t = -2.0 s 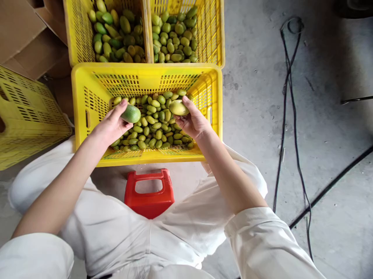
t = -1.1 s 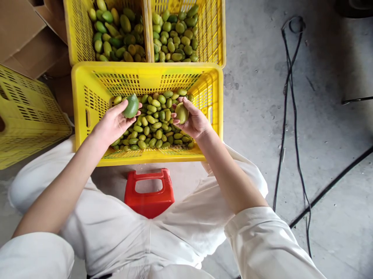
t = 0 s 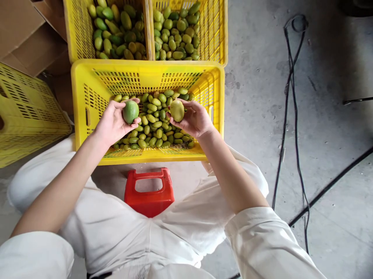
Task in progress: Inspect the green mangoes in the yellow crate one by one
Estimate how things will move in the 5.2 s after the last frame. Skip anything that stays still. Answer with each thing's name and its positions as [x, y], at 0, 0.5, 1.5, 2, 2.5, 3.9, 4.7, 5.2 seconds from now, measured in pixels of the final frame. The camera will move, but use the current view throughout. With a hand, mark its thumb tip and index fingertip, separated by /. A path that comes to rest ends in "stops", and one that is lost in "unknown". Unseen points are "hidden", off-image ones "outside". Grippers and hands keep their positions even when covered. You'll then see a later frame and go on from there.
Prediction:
dark green mango: [131, 112] [126, 109] [130, 115] [127, 113] [127, 116] [136, 115] [138, 116] [142, 112]
yellow-green mango: [177, 111] [180, 107] [183, 109] [180, 113] [183, 113] [185, 112] [174, 107] [172, 106]
left hand: [129, 98]/[132, 101] [126, 92]/[126, 100] [138, 100]/[130, 103] [128, 97]/[127, 102] [143, 105]/[132, 108] [140, 107]/[135, 106] [141, 102]/[140, 106] [140, 107]/[139, 104]
right hand: [177, 97]/[176, 100] [177, 89]/[176, 106] [182, 90]/[181, 103] [174, 100]/[174, 103] [171, 103]/[175, 106] [176, 97]/[178, 101] [172, 101]/[173, 98] [177, 90]/[173, 100]

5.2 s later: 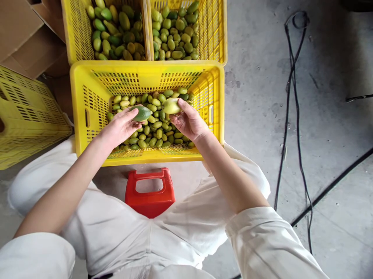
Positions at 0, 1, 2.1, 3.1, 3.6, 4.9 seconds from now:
dark green mango: [142, 113] [131, 115] [133, 113] [127, 109] [135, 108] [122, 101]
yellow-green mango: [172, 106] [179, 111] [187, 107] [191, 108] [184, 108] [192, 104]
left hand: [139, 108]/[139, 105] [139, 104]/[136, 106] [129, 91]/[141, 103] [121, 89]/[135, 103] [137, 101]/[135, 101] [109, 81]/[121, 95]
right hand: [176, 90]/[172, 100] [175, 97]/[172, 100] [185, 85]/[180, 103] [191, 86]/[184, 100] [186, 90]/[179, 95] [192, 79]/[183, 98]

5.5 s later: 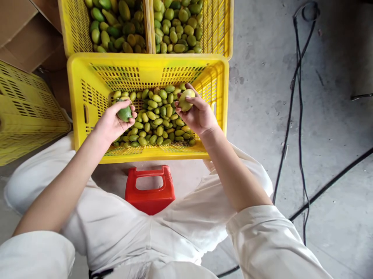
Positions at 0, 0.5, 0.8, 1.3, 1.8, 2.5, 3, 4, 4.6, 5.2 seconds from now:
dark green mango: [124, 112] [128, 106] [130, 105] [123, 101] [126, 106] [124, 110] [135, 113] [126, 110] [124, 121] [126, 117]
yellow-green mango: [186, 100] [187, 94] [198, 98] [178, 104] [183, 101] [193, 105] [179, 108] [174, 110] [181, 112] [180, 110]
left hand: [131, 92]/[127, 100] [126, 86]/[132, 94] [129, 85]/[130, 95] [119, 75]/[127, 91] [132, 88]/[127, 95] [134, 93]/[130, 98] [139, 98]/[136, 100] [125, 91]/[127, 100] [135, 103]/[129, 107] [139, 107]/[132, 110]
right hand: [184, 90]/[185, 88] [187, 84]/[189, 90] [197, 77]/[190, 89] [179, 87]/[175, 88] [185, 83]/[177, 88] [203, 80]/[187, 99] [186, 83]/[175, 97] [176, 97]/[177, 97] [179, 100]/[180, 100] [179, 86]/[172, 99]

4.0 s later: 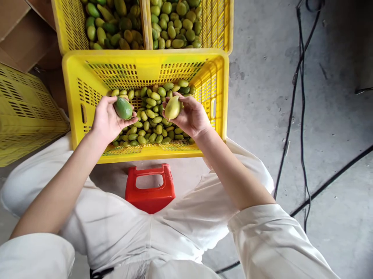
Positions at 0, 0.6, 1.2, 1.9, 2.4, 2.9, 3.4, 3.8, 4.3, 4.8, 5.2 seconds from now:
dark green mango: [124, 109] [122, 120] [123, 116] [127, 109] [120, 117] [129, 107] [119, 116] [128, 110] [120, 117] [121, 105] [129, 110]
yellow-green mango: [173, 108] [180, 110] [179, 108] [185, 112] [185, 105] [173, 102] [180, 104] [172, 101] [181, 110] [180, 103] [180, 98]
left hand: [121, 90]/[124, 99] [132, 102]/[127, 106] [136, 106]/[129, 109] [130, 94]/[126, 99] [133, 93]/[126, 104] [129, 91]/[129, 94] [130, 94]/[126, 100] [123, 92]/[126, 96] [123, 94]/[121, 99] [117, 79]/[125, 89] [127, 97]/[134, 94]
right hand: [175, 95]/[175, 94] [178, 98]/[179, 97] [177, 83]/[170, 96] [182, 82]/[178, 96] [175, 89]/[174, 88] [176, 84]/[173, 92] [172, 86]/[171, 90] [174, 91]/[174, 89] [170, 91]/[174, 97] [184, 88]/[173, 90] [178, 85]/[176, 88]

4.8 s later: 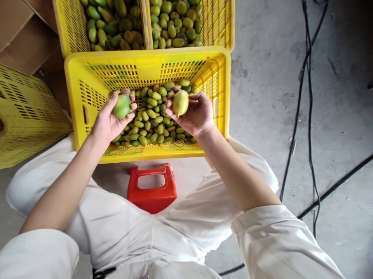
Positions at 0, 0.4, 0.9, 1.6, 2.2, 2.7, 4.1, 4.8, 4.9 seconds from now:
dark green mango: [122, 106] [130, 111] [125, 105] [135, 112] [133, 116] [125, 112] [131, 109] hidden hidden
yellow-green mango: [181, 102] [181, 97] [176, 94] [190, 109] [189, 107] [187, 104] [175, 101] [178, 121] [174, 124]
left hand: [118, 81]/[126, 90] [127, 98]/[134, 94] [122, 84]/[128, 100] [130, 97]/[139, 99] [141, 107]/[137, 108] [139, 107]/[130, 104] [132, 100]/[132, 102] [136, 141]/[139, 140] [137, 149]/[141, 148]
right hand: [185, 87]/[173, 89] [178, 84]/[176, 87] [175, 83]/[177, 88] [188, 90]/[184, 91] [184, 91]/[183, 91] [181, 81]/[183, 93] [175, 79]/[170, 93] [176, 112]/[177, 111] [174, 118]/[176, 116]

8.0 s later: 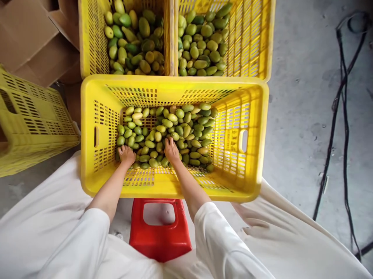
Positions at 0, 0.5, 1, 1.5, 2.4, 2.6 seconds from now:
left hand: [133, 151]/[129, 150] [132, 151]/[130, 146] [130, 159]/[131, 154] [131, 162]/[132, 154] [127, 164]/[130, 156] [120, 167]/[127, 158]
right hand: [167, 148]/[164, 139] [168, 152]/[163, 143] [172, 159]/[173, 149] [174, 158]/[175, 150] [176, 158]/[178, 150] [175, 158]/[179, 150]

